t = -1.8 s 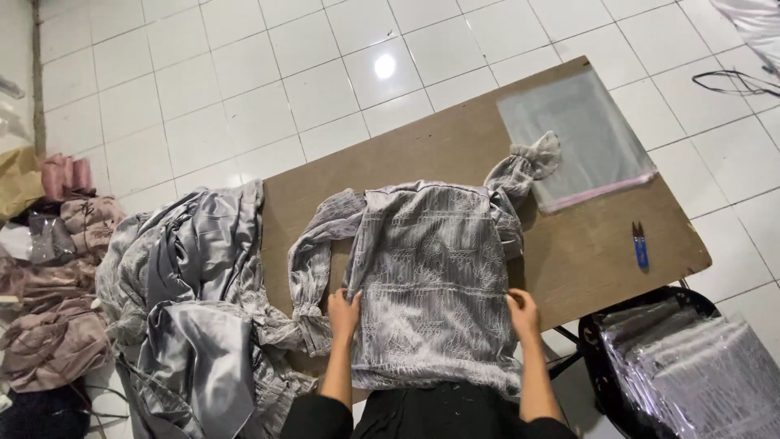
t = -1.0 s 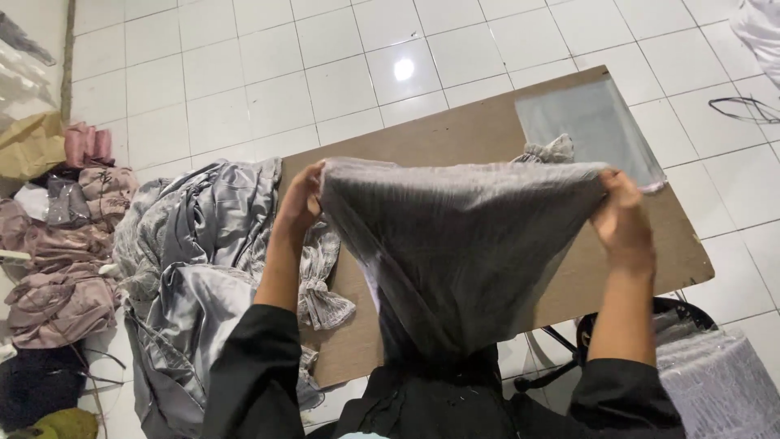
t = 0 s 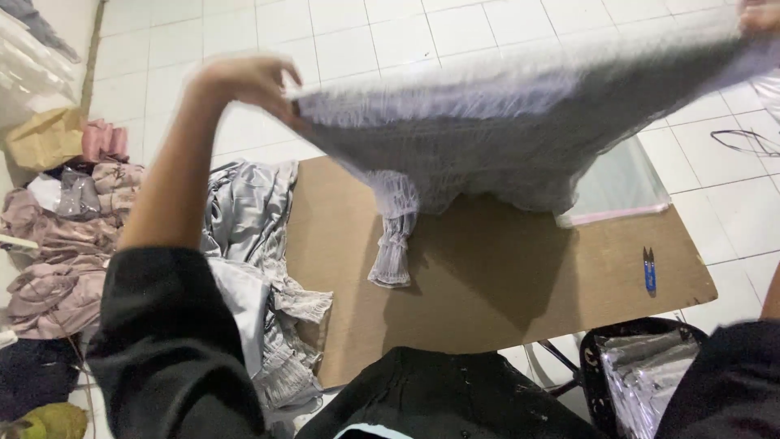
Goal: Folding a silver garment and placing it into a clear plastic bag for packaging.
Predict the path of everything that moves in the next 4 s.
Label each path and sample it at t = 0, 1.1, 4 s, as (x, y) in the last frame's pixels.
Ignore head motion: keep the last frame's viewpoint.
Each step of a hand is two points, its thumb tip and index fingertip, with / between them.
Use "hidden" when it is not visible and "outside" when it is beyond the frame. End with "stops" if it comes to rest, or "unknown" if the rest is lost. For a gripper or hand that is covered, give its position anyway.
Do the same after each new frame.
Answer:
silver lace garment: (494, 134) (486, 201) (339, 217)
left hand: (297, 128)/(302, 97) (275, 124)/(280, 137) unknown

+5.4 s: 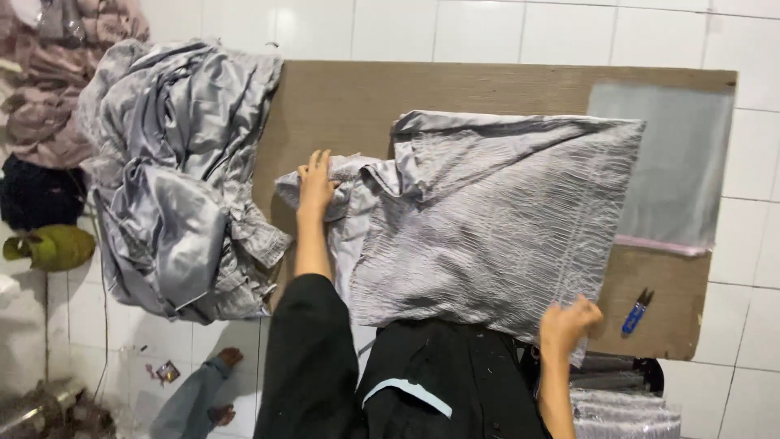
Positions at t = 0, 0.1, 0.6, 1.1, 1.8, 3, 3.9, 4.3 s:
silver lace garment: (487, 226) (481, 225) (463, 210) (457, 200) (426, 188) (427, 201) (406, 195) (412, 182)
left hand: (341, 184)/(332, 152) (331, 187)/(323, 156) (346, 99)/(337, 98) (355, 41)/(362, 47) (324, 249)/(323, 233) (345, 323)/(347, 330) (356, 300)/(349, 291) (363, 300)/(351, 293)
right hand: (558, 312)/(575, 300) (512, 271)/(522, 252) (432, 189)/(425, 182) (468, 220)/(458, 219) (435, 103)/(437, 75) (349, 183)/(356, 181) (334, 137)/(318, 128) (348, 83)/(339, 76)

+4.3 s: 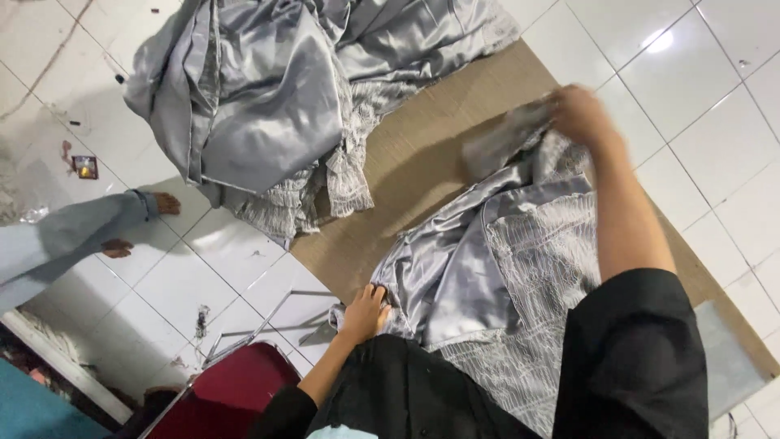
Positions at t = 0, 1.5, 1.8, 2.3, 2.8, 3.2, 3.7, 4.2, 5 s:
silver lace garment: (530, 262) (535, 311) (531, 298) (530, 309) (519, 299) (518, 282) (526, 282) (532, 286) (521, 273)
left hand: (389, 308)/(381, 292) (341, 290)/(355, 279) (376, 292)/(354, 286) (375, 305)/(356, 307) (383, 313)/(356, 309) (375, 308)/(357, 305) (367, 309)/(350, 307) (352, 325)/(345, 314) (337, 288)/(333, 288)
right hand: (554, 120)/(550, 104) (413, 337)/(420, 319) (518, 416)/(547, 432) outside (603, 234)/(608, 234) (593, 164)/(619, 161) (623, 199)/(622, 195) (695, 203)/(695, 202) (509, 150)/(513, 137)

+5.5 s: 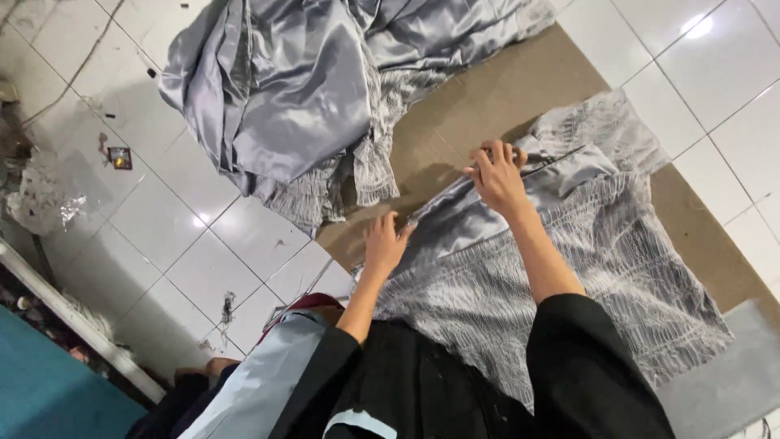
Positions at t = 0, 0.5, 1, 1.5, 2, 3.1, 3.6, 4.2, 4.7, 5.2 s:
silver lace garment: (555, 256) (550, 253) (547, 260) (552, 263) (544, 264) (552, 273) (537, 282) (538, 286) (551, 298) (536, 289)
left hand: (411, 229)/(397, 221) (422, 225)/(415, 201) (378, 274)/(362, 261) (372, 281)/(360, 277) (377, 295)/(361, 275) (369, 294)/(365, 287) (378, 289)/(365, 288) (368, 293)/(341, 274) (491, 300)/(501, 285) (714, 327)/(728, 317)
right hand: (473, 179)/(472, 164) (464, 174)/(470, 146) (615, 188)/(626, 164) (654, 182)/(650, 170) (620, 168)/(625, 162) (621, 219)/(644, 204) (511, 419)/(519, 436) (487, 426)/(510, 436) (509, 438)/(510, 438) outside

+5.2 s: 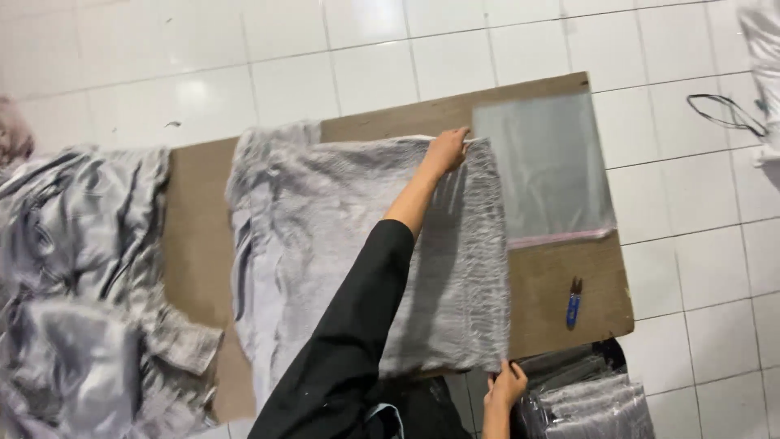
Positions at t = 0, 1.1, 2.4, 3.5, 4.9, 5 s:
silver lace garment: (372, 256) (376, 247) (384, 238) (371, 229) (379, 226) (379, 225)
left hand: (467, 143)/(467, 128) (503, 177)/(504, 146) (294, 402)/(289, 402) (245, 303)/(251, 297) (288, 263)/(265, 255) (281, 258)/(273, 253)
right hand: (505, 357)/(513, 359) (502, 353)/(526, 359) (507, 349)/(511, 350) (492, 264)/(504, 251) (468, 282)/(466, 276) (470, 282)/(466, 276)

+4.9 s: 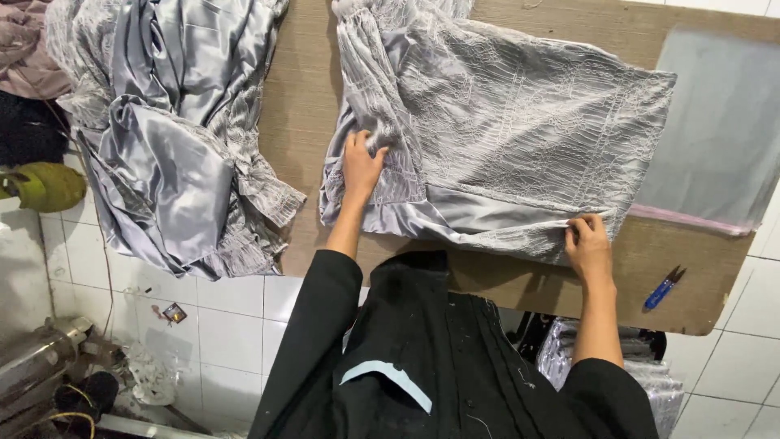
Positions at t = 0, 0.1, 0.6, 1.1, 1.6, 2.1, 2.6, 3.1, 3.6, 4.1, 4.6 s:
silver lace garment: (500, 140) (500, 139) (500, 135) (497, 130) (498, 135) (498, 136) (487, 140) (483, 162) (480, 169) stops
left hand: (389, 148)/(368, 133) (382, 141)/(377, 133) (397, 134)/(388, 117) (367, 187)/(355, 167) (361, 179)/(347, 154) (326, 202)/(319, 198) (321, 216)/(313, 211) (340, 236)/(343, 226) (332, 181)/(334, 179) (348, 152)/(350, 150) (335, 157)/(340, 164)
right hand: (568, 231)/(568, 224) (569, 231)/(568, 224) (583, 219)/(586, 216) (555, 227)/(586, 215) (560, 212)/(592, 198) (593, 252)/(612, 259) (599, 270)/(611, 271) (584, 292)/(606, 290) (539, 249)/(558, 243) (500, 233)/(519, 217) (498, 233)/(517, 218)

